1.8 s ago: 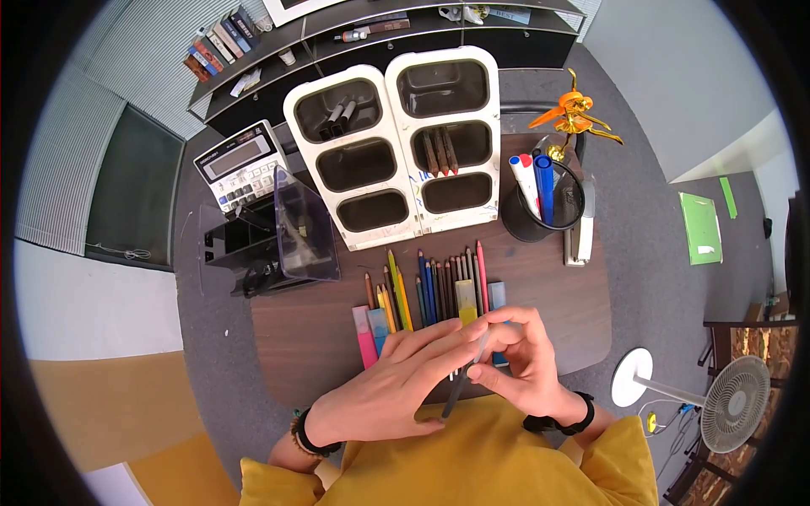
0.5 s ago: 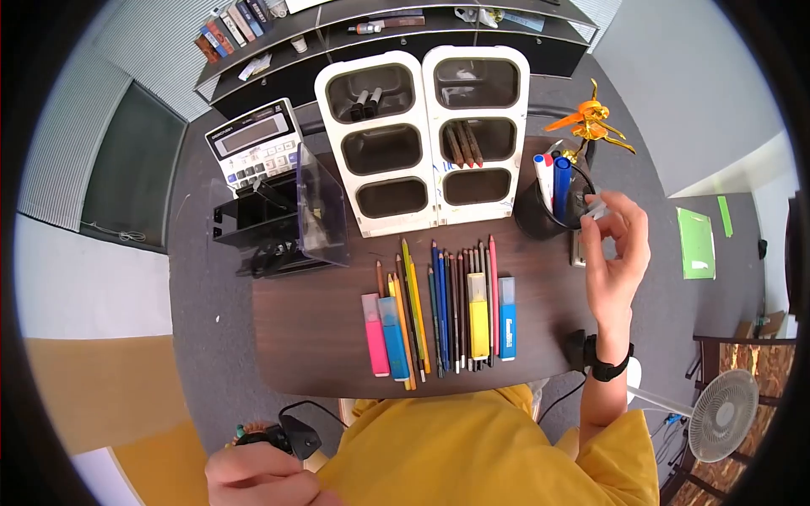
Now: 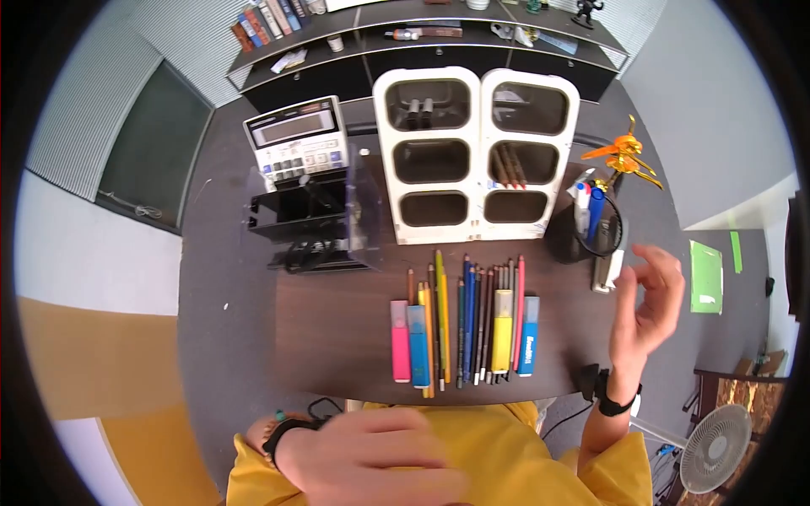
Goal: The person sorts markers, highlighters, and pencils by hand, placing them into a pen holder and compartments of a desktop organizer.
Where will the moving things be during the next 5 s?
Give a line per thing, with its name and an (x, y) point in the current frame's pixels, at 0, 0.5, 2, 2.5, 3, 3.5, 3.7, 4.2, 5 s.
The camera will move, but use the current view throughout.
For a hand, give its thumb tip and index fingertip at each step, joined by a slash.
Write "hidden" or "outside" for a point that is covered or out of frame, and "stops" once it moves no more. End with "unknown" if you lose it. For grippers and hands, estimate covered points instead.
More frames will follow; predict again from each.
pink highlighter: (400, 342) (400, 342) (399, 344) (390, 348) (495, 338) (487, 278) (486, 272) (466, 288) (468, 279)
blue highlighter: (528, 335) (528, 335) (529, 336) (538, 337) (512, 322) (508, 265) (504, 265) (484, 288) (487, 279)
right hand: (628, 272)/(643, 252) (568, 336)/(563, 327) (527, 340)/(542, 303) (535, 345)/(549, 303) (508, 335)/(502, 269) (496, 277)/(484, 235) (486, 292)/(482, 260) (477, 300)/(474, 262) (475, 304)/(485, 253)

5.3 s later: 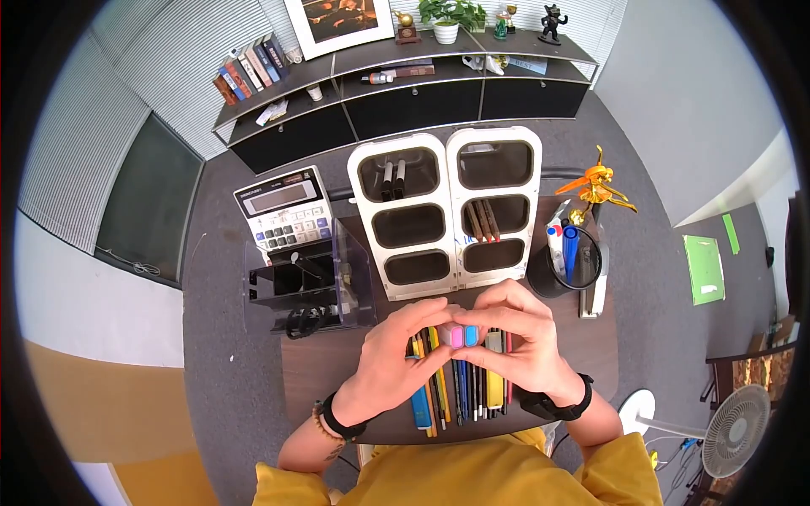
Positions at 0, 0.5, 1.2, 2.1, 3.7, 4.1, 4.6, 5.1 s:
pink highlighter: (452, 335) (456, 341) (452, 340) (455, 315) (401, 235) (401, 234) (406, 233) (415, 230)
blue highlighter: (471, 334) (474, 341) (475, 343) (472, 311) (414, 233) (414, 232) (419, 231) (428, 226)
left hand: (449, 347)/(438, 299) (450, 342)/(456, 306) (452, 345)/(463, 312) (435, 316)/(428, 296) (447, 316)/(403, 337) stops
right hand: (461, 350)/(456, 316) (465, 355)/(462, 328) (465, 361)/(466, 331) (468, 356)/(473, 320) (414, 262)/(402, 239) (413, 262)/(404, 239) (417, 260)/(409, 236) (425, 252)/(419, 232)

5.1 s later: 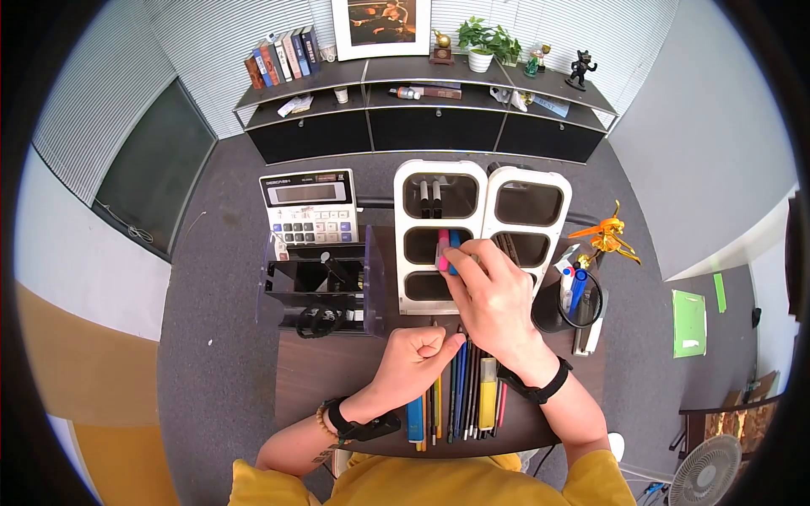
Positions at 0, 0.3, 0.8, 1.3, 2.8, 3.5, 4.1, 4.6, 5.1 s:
blue highlighter: (415, 415) (415, 415) (415, 415) (415, 415) (430, 408) (452, 338) (475, 326) (466, 334) (459, 327)
yellow highlighter: (487, 393) (487, 393) (487, 393) (487, 393) (470, 399) (479, 339) (486, 331) (478, 336) (470, 330)
left hand: (461, 337)/(415, 353) (461, 337)/(415, 353) (462, 339)/(417, 353) (461, 338)/(417, 355) (440, 403)/(426, 364) (451, 311)/(476, 303) (479, 344)/(485, 304) (476, 352)/(480, 316) (472, 345)/(473, 315)
right hand: (452, 273)/(452, 254) (456, 276)/(454, 253) (463, 290)/(456, 256) (535, 360)/(533, 369) (468, 390)/(467, 353) (487, 334)/(488, 297) (478, 350)/(483, 322) (479, 348)/(481, 321) (467, 349)/(472, 318)

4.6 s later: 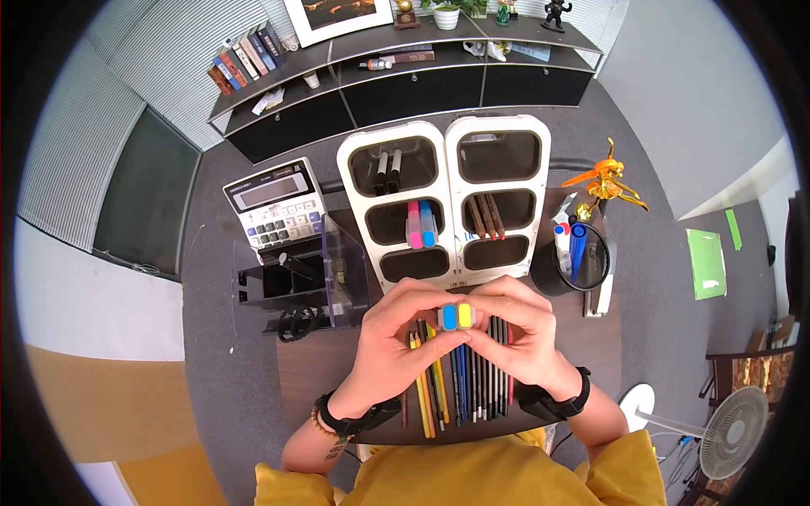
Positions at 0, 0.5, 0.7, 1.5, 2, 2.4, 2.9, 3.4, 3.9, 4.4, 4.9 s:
blue highlighter: (448, 318) (439, 311) (438, 309) (453, 336) (452, 337) (452, 338) (449, 332) (447, 328) stops
yellow highlighter: (464, 316) (456, 310) (454, 308) (470, 335) (468, 337) (469, 337) (465, 329) (461, 324) stops
left hand: (461, 337)/(459, 297) (455, 330)/(451, 295) (453, 329)/(449, 294) (465, 353)/(468, 315) (464, 352)/(465, 318) (466, 353)/(465, 319) (463, 344)/(460, 312) (458, 336)/(452, 308) (457, 334)/(436, 313) stops
right hand: (466, 330)/(461, 301) (454, 333)/(453, 297) (454, 334)/(453, 301) (463, 333)/(454, 302) (467, 333)/(456, 301) (467, 332)/(455, 302) (469, 334)/(459, 298) (470, 338)/(466, 311) (464, 338)/(466, 317) (465, 335)/(465, 316) (469, 334)/(464, 311)

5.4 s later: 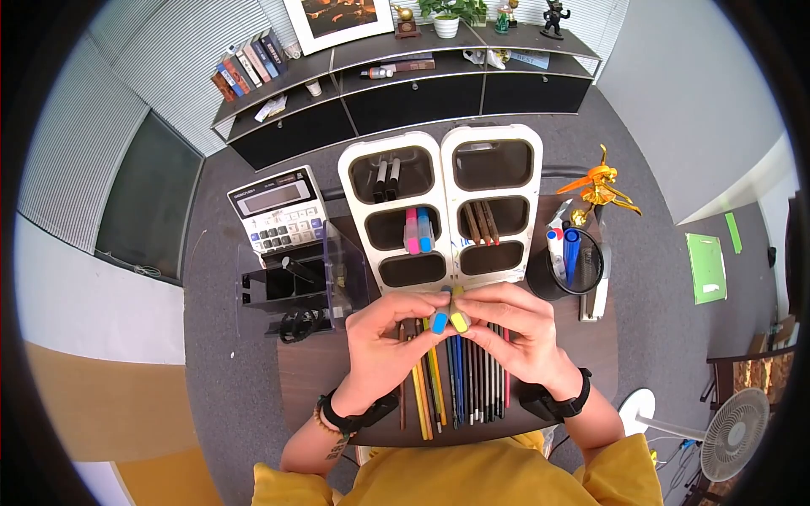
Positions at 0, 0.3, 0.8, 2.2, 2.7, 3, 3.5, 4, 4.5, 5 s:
left hand: (448, 329)/(431, 309) (446, 326)/(431, 305) (442, 323)/(431, 301) (450, 324)/(449, 292) (447, 323)/(444, 290) (446, 323)/(448, 290) (443, 319)/(442, 286) (447, 322)/(444, 294) stops

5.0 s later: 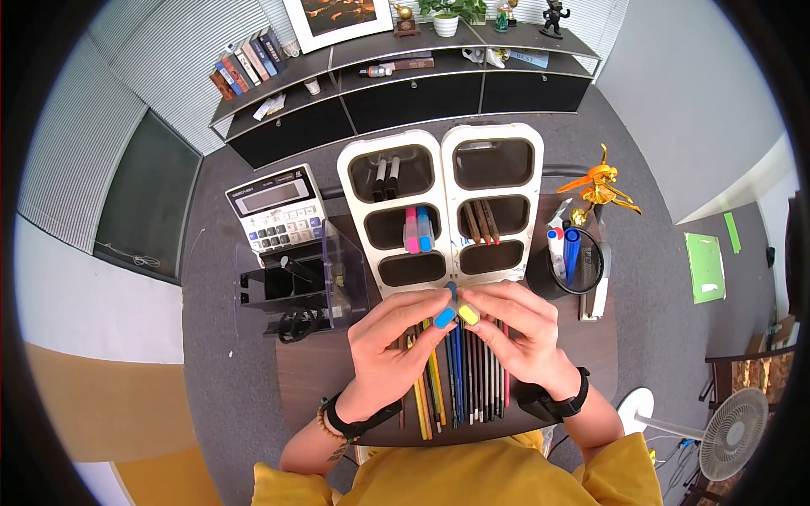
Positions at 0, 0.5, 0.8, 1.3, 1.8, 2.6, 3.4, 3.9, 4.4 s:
blue highlighter: (445, 314) (448, 316) (446, 315) (446, 324) stops
yellow highlighter: (468, 314) (466, 318) (461, 317) (460, 321) stops
left hand: (449, 324)/(446, 298) (447, 326)/(442, 303) (449, 327)/(439, 305) (455, 334)/(444, 310) stops
right hand: (471, 322)/(466, 292) (470, 326)/(466, 298) (468, 327)/(464, 300) (470, 327)/(459, 304) stops

